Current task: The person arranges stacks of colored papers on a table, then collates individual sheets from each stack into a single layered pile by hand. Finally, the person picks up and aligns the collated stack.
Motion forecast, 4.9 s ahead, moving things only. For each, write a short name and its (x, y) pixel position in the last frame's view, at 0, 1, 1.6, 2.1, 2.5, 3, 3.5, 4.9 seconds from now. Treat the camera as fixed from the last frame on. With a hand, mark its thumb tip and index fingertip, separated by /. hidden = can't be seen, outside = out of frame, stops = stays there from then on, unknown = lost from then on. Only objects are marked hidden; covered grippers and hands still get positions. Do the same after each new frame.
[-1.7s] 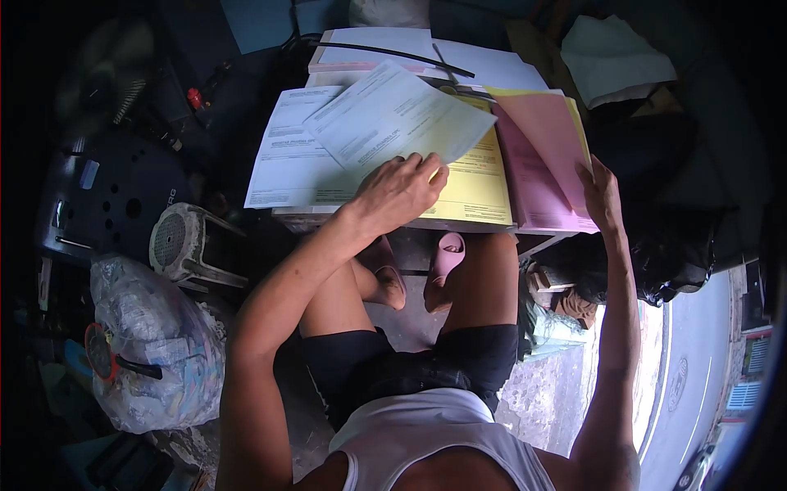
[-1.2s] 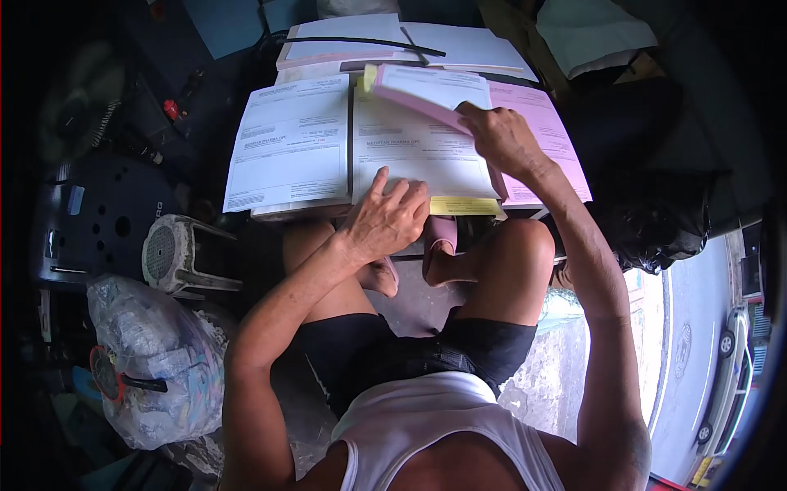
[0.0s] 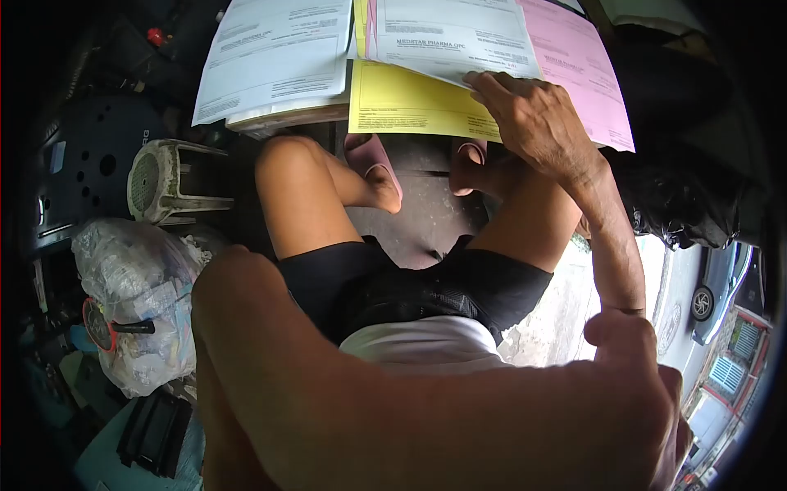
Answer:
collated stack of white, yellow and pink forms: (449, 34) (454, 28) outside (560, 29) (602, 84) (596, 80) (585, 68) outside
white printed form: (277, 49) (277, 49) (277, 49) (277, 49) (277, 49) (277, 49) (275, 56) (433, 48)
left hand: (547, 396)/(557, 355) (426, 105)/(431, 99) (484, 133)/(471, 87) (571, 155)/(586, 112) (575, 130)/(586, 128) (453, 86)/(460, 58) (227, 140)/(224, 105) (427, 109)/(423, 96)
right hand: (491, 100)/(478, 77) (477, 98)/(484, 84) (526, 29)/(503, 10) (621, 89)/(612, 70) (618, 155)/(617, 133) (623, 156)/(617, 135) (625, 142)/(617, 129) (543, 37)/(537, 29)

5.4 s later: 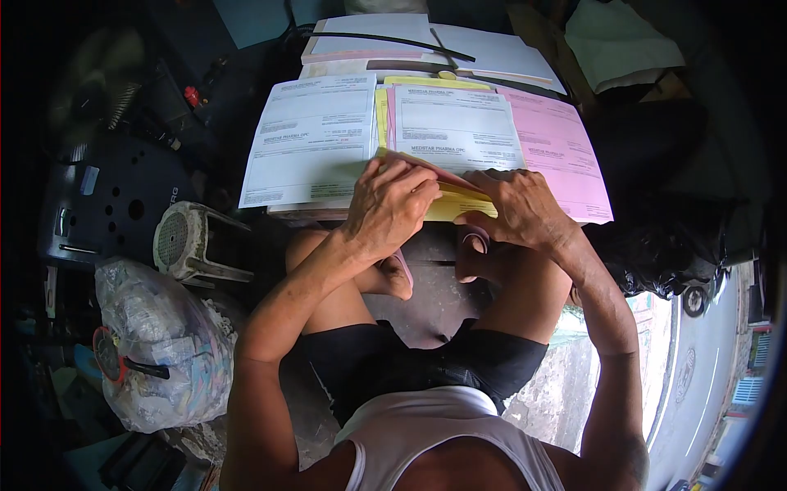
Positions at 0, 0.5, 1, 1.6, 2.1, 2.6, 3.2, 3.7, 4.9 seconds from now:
collated stack of white, yellow and pink forms: (450, 135) (481, 119) (575, 141) (499, 130) (484, 138) (484, 142) (483, 139) (487, 149) (551, 125)
left hand: (431, 196)/(432, 187) (551, 232)/(560, 199) (548, 231)/(544, 216) (484, 165)/(482, 136) (444, 157)/(430, 151) (441, 163)/(428, 152) (423, 254)/(431, 231) (447, 204)/(431, 191) (476, 209)/(460, 173)
right hand: (475, 198)/(473, 184) (550, 143)/(534, 126) (624, 196)/(620, 181) (562, 176)/(551, 161) (521, 198)/(518, 176) (522, 188)/(519, 177) (529, 174)/(525, 166) (515, 207)/(514, 180) (612, 163)/(605, 146)

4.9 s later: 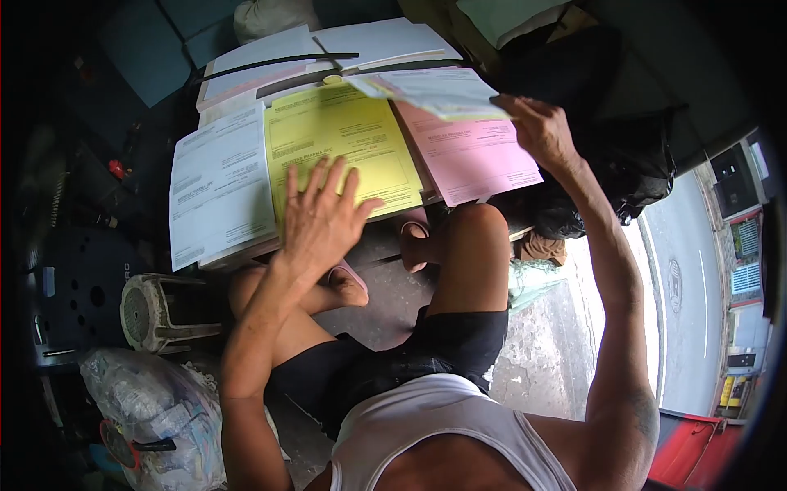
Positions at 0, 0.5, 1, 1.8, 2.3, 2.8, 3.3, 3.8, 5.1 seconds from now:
collated stack of white, yellow and pink forms: (437, 95) (460, 125) (456, 121) (461, 86) (334, 118) (327, 145) (346, 117) (462, 126) (480, 111)
white printed form: (221, 187) (221, 187) (221, 187) (293, 134) (341, 175) hidden hidden hidden hidden
white printed form: hidden hidden hidden (180, 213) (180, 213) (180, 213) (180, 213) (180, 213) (202, 183)
left hand: (378, 204)/(354, 174) (460, 197)/(463, 193) (314, 238)/(296, 205) (300, 204)/(317, 177) (330, 228)/(325, 217) (322, 214)/(323, 205) (463, 226)/(468, 190) (471, 196)/(466, 189) (260, 198)/(273, 168)
right hand: (514, 111)/(500, 97) (517, 167)/(508, 158) (522, 170)/(506, 159) (501, 102)/(501, 98) (375, 145)/(368, 141) (367, 195)/(370, 179) (402, 117)/(380, 108) (524, 170)/(507, 158) (525, 139)/(525, 136)

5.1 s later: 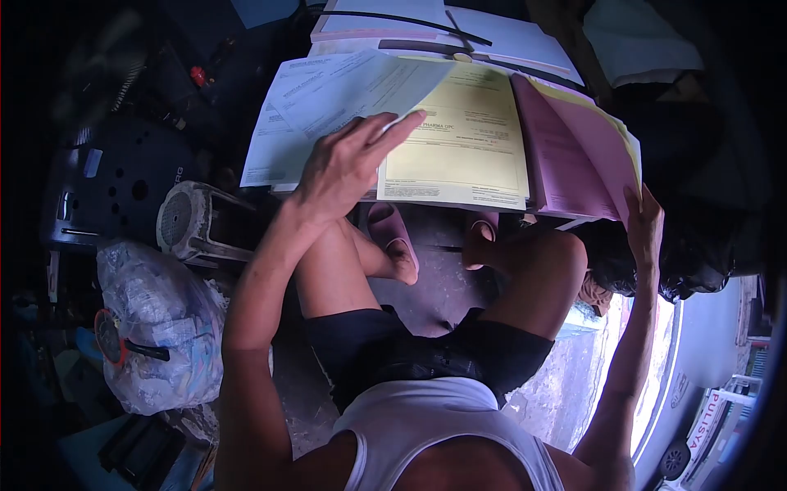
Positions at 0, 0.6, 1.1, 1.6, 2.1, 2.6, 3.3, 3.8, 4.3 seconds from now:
collated stack of white, yellow and pink forms: (596, 145) (487, 82) (474, 116) (542, 122) (580, 154) (581, 145) (583, 140) (589, 145) (595, 150)
white printed form: (357, 98) (471, 139) hidden hidden hidden hidden hidden hidden hidden
left hand: (378, 144)/(406, 119) (444, 208)/(453, 190) (462, 193)/(461, 177) (558, 225)/(568, 192) (566, 216)/(566, 205) (325, 210)/(299, 158) (442, 167)/(444, 158) unknown
right hand: (629, 188)/(628, 184) (544, 119)/(533, 104) (491, 178)/(490, 159) (594, 141)/(579, 117) (611, 229)/(609, 205) (622, 205)/(620, 196) (621, 201)/(618, 196) unknown

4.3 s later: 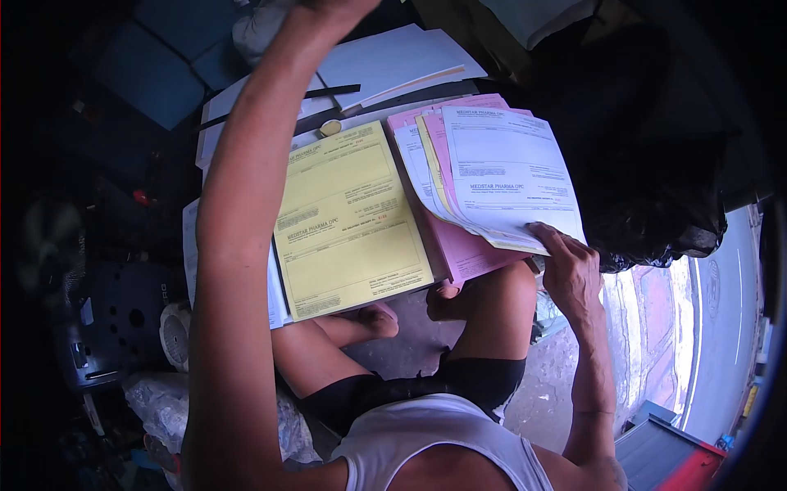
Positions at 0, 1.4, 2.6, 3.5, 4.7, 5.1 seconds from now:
collated stack of white, yellow and pink forms: (504, 178) (496, 175) (497, 173) (328, 253) (483, 202) (484, 191)
yellow paper sheet: hidden (395, 69) (365, 86) stops
white printed form: (275, 288) (275, 288) (247, 245) hidden hidden hidden
left hand: outside (380, 90)/(382, 72) (298, 302)/(310, 277) (325, 335)/(318, 320) (475, 299)/(477, 280) (259, 343)/(225, 319)
right hand: (553, 255)/(538, 226) (548, 246)/(535, 226) (538, 205)/(542, 190) (374, 316)/(354, 301) (528, 289)/(523, 262) (548, 257)/(528, 244)

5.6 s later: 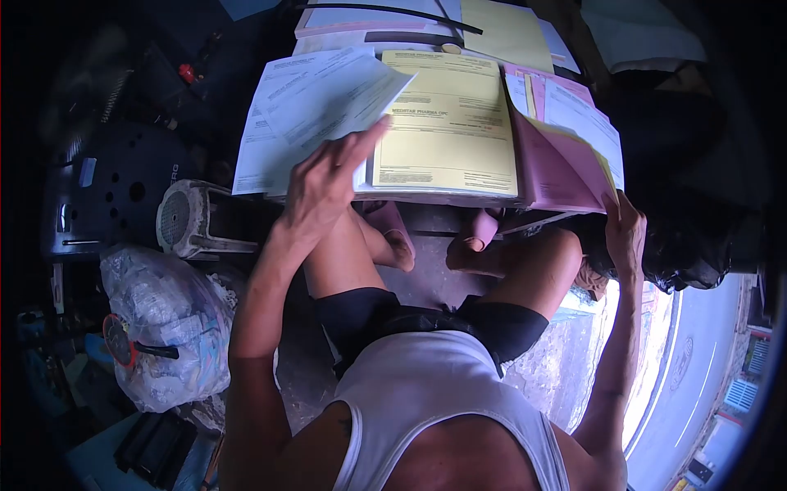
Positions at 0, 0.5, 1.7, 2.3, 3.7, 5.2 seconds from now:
collated stack of white, yellow and pink forms: (575, 137) (571, 108) (540, 133) (568, 147) (570, 141) (474, 124)
white printed form: (338, 104) (444, 114) hidden hidden hidden hidden
white printed form: (262, 153) (262, 153) (262, 153) (262, 153) (302, 140) (430, 167)
left hand: (351, 159)/(382, 127) (435, 195)/(446, 173) (544, 225)/(554, 193) (537, 210)/(542, 189) (242, 150)/(242, 146) (425, 183)/(428, 167)
right hand: (608, 196)/(608, 188) (601, 144)/(599, 139) (582, 157)/(570, 134) (593, 227)/(589, 200) (608, 193)/(609, 187) (472, 183)/(477, 164)

